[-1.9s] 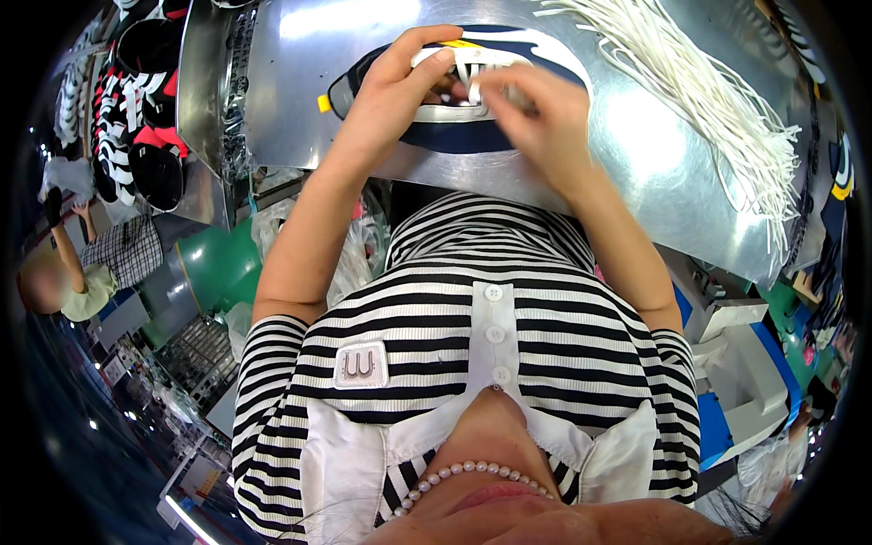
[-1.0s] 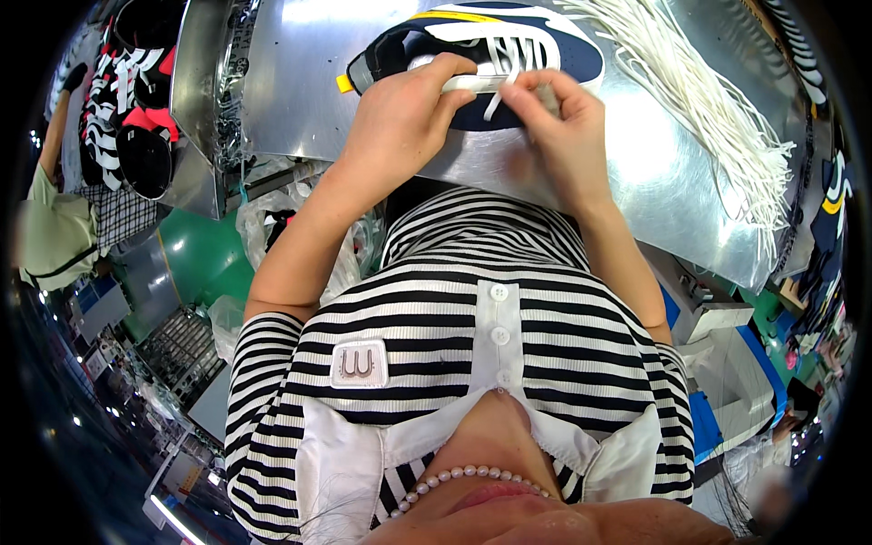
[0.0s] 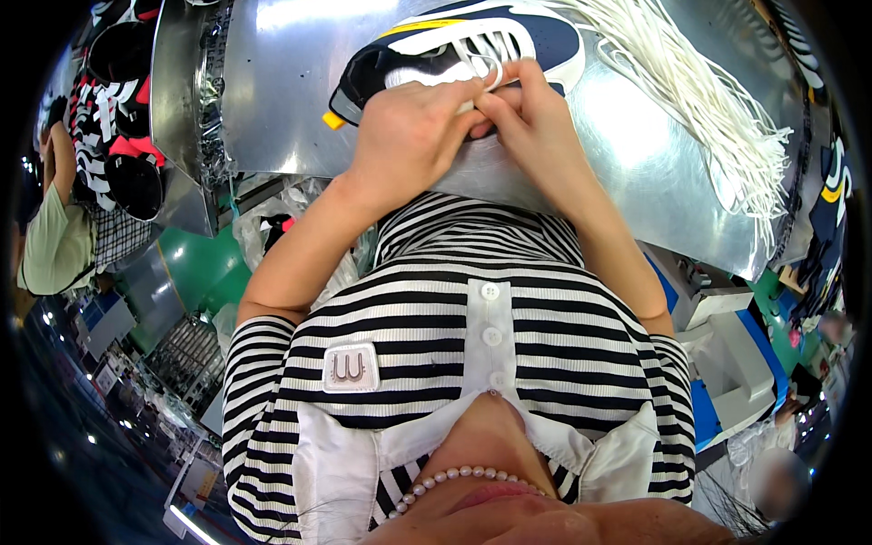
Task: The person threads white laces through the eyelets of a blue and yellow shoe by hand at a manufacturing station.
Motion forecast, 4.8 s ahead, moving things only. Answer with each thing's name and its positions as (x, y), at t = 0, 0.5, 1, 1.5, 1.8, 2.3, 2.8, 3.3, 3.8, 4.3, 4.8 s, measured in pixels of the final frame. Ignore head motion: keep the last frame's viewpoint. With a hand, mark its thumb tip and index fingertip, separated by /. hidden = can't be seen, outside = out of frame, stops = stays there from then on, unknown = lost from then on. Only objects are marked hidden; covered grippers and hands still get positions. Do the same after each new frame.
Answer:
navy and yellow shoe upper: (463, 65) (471, 99) (464, 103) (463, 106) (458, 105) (450, 108) (472, 107) (473, 98) (290, 78) outside outside
white shoelace: (488, 61) (505, 97) (503, 94) (501, 93) (486, 104) (480, 105) (495, 104) (515, 90) outside outside outside
small lacing awl: hidden hidden hidden (558, 65) (521, 77) (509, 75) (515, 130) (520, 129) (591, 71) hidden hidden
left hand: (478, 123)/(482, 92) (481, 144)/(459, 123) (410, 150)/(411, 111) (475, 110)/(459, 50) (458, 113)/(436, 52) (472, 118)/(449, 55) (468, 113)/(467, 40) (411, 172)/(381, 135) (308, 68)/(293, 38) outside outside
right hand: (480, 95)/(491, 92) (552, 46)/(550, 34) (566, 45)/(560, 36) (531, 58)/(533, 47) (495, 77)/(496, 63) (494, 85)/(500, 70) (500, 140)/(497, 120) (507, 132)/(513, 125) (557, 60)/(559, 57) (663, 4)/(669, 5) unknown

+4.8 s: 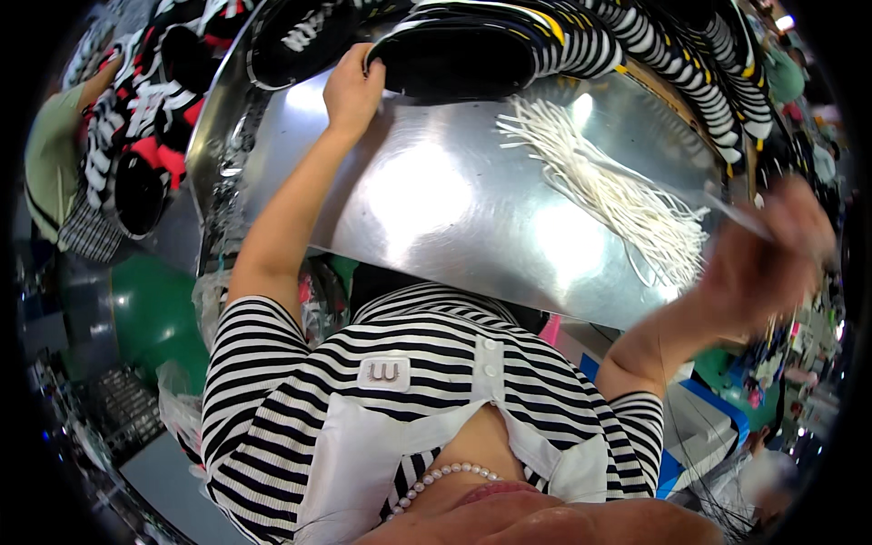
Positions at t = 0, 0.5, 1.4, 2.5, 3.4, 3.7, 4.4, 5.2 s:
navy and yellow shoe upper: (450, 61) (441, 190) (467, 173) (442, 209) (430, 164) (433, 160) (436, 185) (440, 187)
white shoelace: (736, 215) (507, 320) (495, 212) (472, 256) (442, 222) (451, 208) (508, 207) (472, 176)
small lacing awl: hidden hidden (528, 200) (495, 195) (541, 170) (541, 190) (556, 207) (487, 218)
left hand: (380, 60)/(375, 53) (504, 255)/(514, 215) (473, 168)/(488, 182) (478, 216)/(488, 190) (424, 174)/(416, 164) (444, 184)/(438, 168) (440, 191)/(432, 176) (460, 187)/(439, 183)
right hand: (753, 210)/(765, 194) (548, 225)/(541, 215) (505, 198)/(497, 197) (490, 202)/(503, 189) (508, 165)/(521, 151) (512, 178)/(513, 178) (527, 205)/(524, 200) (487, 198)/(487, 201)

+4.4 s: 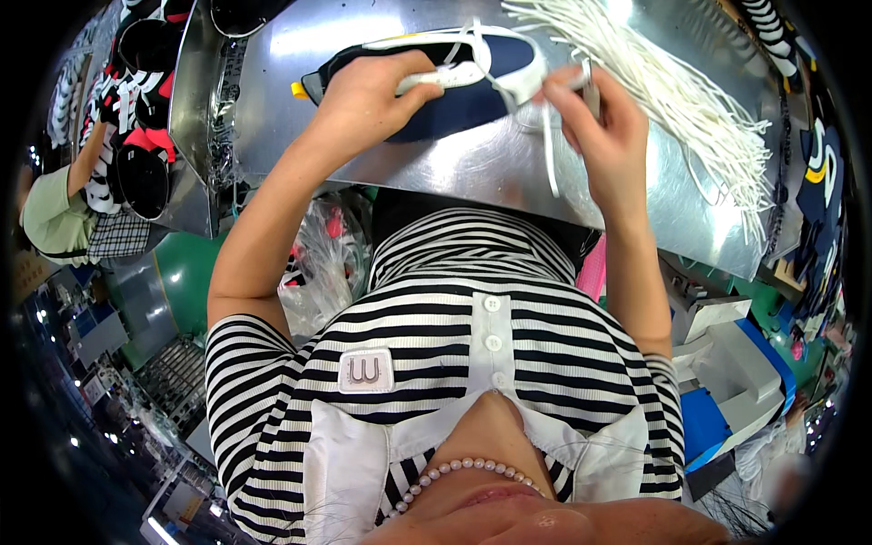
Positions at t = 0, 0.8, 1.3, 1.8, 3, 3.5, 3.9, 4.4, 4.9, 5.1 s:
navy and yellow shoe upper: (429, 82) (434, 87) (426, 98) (417, 90) (426, 65) (442, 63) (464, 86) (481, 72) (454, 82) (453, 77)
white shoelace: (525, 95) (480, 68) (473, 77) (468, 140) (456, 132) (454, 131) (318, 72) (497, 75) (502, 89) (500, 101)
small lacing awl: (590, 93) (506, 115) (483, 94) (661, 65) (557, 68) (567, 75) (618, 99) (602, 82) (537, 67) (525, 68)
left hand: (439, 90)/(429, 74) (469, 84)/(443, 83) (455, 101)/(458, 84) (420, 145)/(429, 135) (429, 57)/(431, 54) (394, 42)/(386, 37) (136, 115)/(132, 119) (496, 43)/(501, 30) (483, 41)/(475, 81) (494, 62)/(476, 76)
right hand: (550, 91)/(545, 86) (502, 91)/(503, 96) (483, 101)/(493, 94) (637, 61)/(630, 50) (511, 65)/(544, 69) (521, 77)/(550, 79) (581, 94)/(604, 96) (566, 76)/(561, 63) (502, 70)/(515, 51) (497, 73)/(514, 50)

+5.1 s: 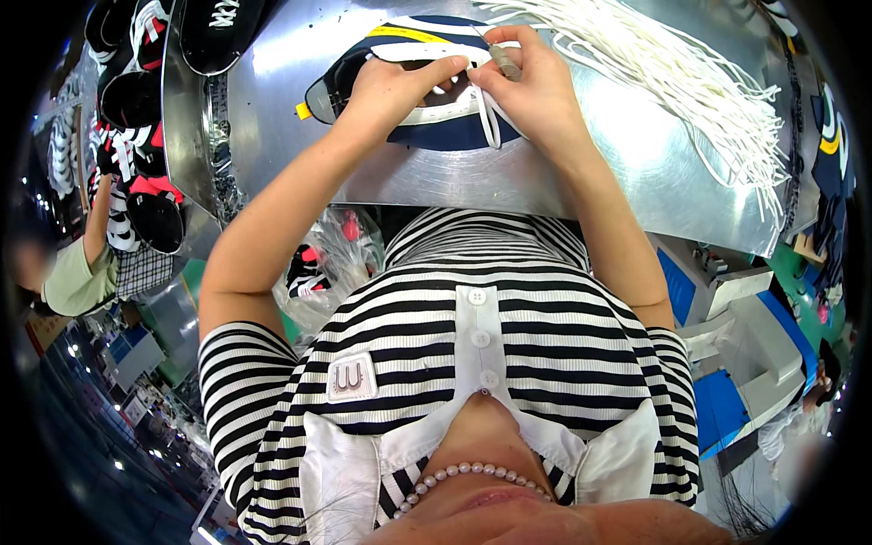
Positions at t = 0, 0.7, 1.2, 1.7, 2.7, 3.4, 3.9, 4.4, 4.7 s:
navy and yellow shoe upper: (429, 84) (428, 81) (428, 90) (431, 117) (419, 113) (424, 98) (466, 89) (457, 111) (477, 109)
white shoelace: (482, 102) (483, 104) (482, 106) (490, 108) (466, 93) (457, 81) (482, 95) (510, 112) (528, 123)
small lacing awl: (504, 61) hidden hidden hidden (519, 126) hidden hidden hidden hidden
left hand: (467, 64)/(454, 79) (448, 77)/(449, 80) (441, 78)/(448, 109) (447, 97)/(438, 97) (442, 133)/(432, 117) (452, 136)/(448, 118) (472, 145)/(466, 137) (467, 161)/(461, 152) (480, 165)/(474, 139)
right hand: (474, 73)/(490, 43) (479, 70)/(487, 48) (479, 74)/(489, 64) (464, 36)/(461, 34) (504, 90)/(498, 76) (460, 116)/(472, 102) (472, 118)/(469, 107) (479, 131)/(468, 106) (558, 38)/(554, 10)

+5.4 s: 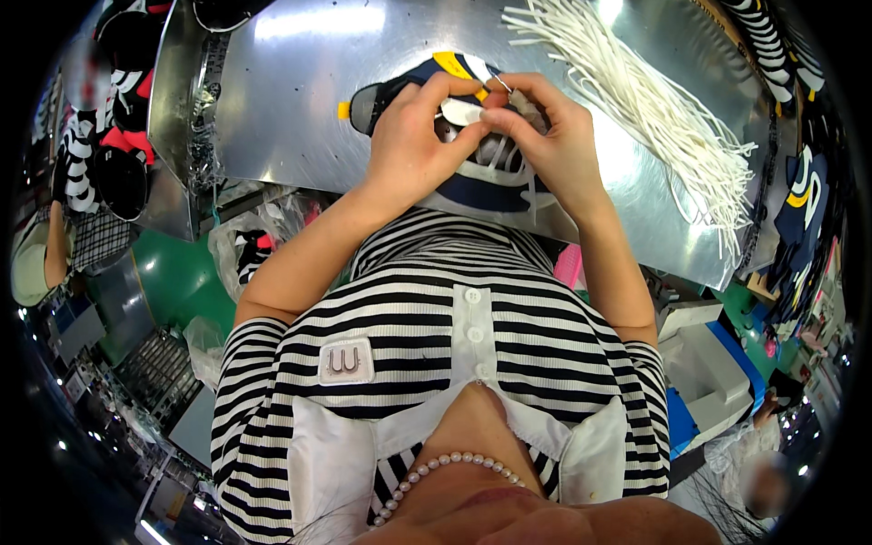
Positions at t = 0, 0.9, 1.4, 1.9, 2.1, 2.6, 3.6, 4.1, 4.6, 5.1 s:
navy and yellow shoe upper: (456, 129) (460, 125) (468, 120) (480, 110) (476, 105) (483, 98) (480, 31) (471, 61) (469, 79) (468, 73)
white shoelace: (501, 157) (487, 151) (484, 130) (519, 120) (513, 110) (543, 104) (534, 60) (530, 100) (526, 75) (513, 69)
small lacing awl: (523, 105) hidden hidden (559, 86) (570, 104) (599, 157) (559, 116) (560, 143) (581, 67) (546, 131)
left hand: (483, 128)/(471, 89) (469, 110)/(478, 83) (470, 98)/(483, 71) (485, 109)/(492, 65) (465, 93)/(470, 58) (502, 119)/(506, 98) (500, 96)/(509, 79) (481, 92)/(487, 69) (494, 112)/(480, 85) (496, 103)/(484, 82)
right hand: (491, 111)/(498, 85) (494, 117)/(503, 86) (491, 111)/(494, 68) (545, 83)/(553, 74) (545, 74)/(558, 66) (556, 152)/(572, 139) (512, 110)/(514, 108) (526, 143)/(526, 138) (545, 64)/(548, 65) (530, 131)/(536, 121)

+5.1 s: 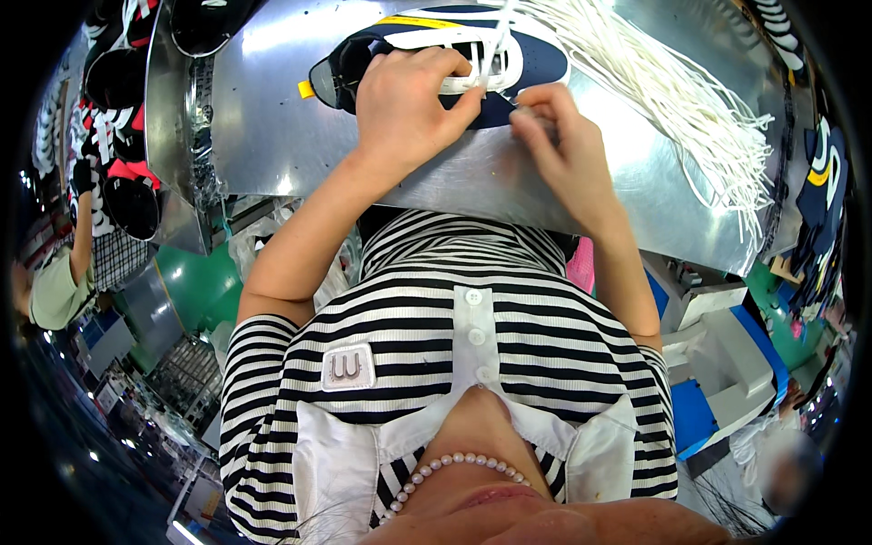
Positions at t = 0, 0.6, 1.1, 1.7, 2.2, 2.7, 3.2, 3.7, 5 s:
navy and yellow shoe upper: (443, 65) (444, 65) (448, 73) (433, 84) (426, 107) (461, 120) (437, 120) (433, 117) (452, 109)
white shoelace: (490, 54) (481, 51) (486, 61) (482, 126) (468, 139) (557, 107) (479, 122) (479, 118) (469, 110)
small lacing awl: (534, 117) (516, 115) (494, 96) (490, 96) (485, 96) (496, 87) (507, 78) (521, 117) (495, 121)
left hand: (477, 93)/(462, 73) (471, 83)/(452, 70) (474, 108)/(478, 88) (451, 134)/(458, 121) (452, 145)/(455, 137) (466, 156)/(473, 131) (464, 102)/(436, 63) (459, 109)/(433, 65) (463, 110)/(462, 63)
right hand: (516, 119)/(523, 107) (502, 116)/(512, 106) (488, 102)/(507, 95) (514, 109)/(512, 85) (469, 110)/(466, 92) (719, 25)/(723, 4) (471, 83)/(475, 65) (497, 114)/(508, 103) (491, 111)/(476, 99)

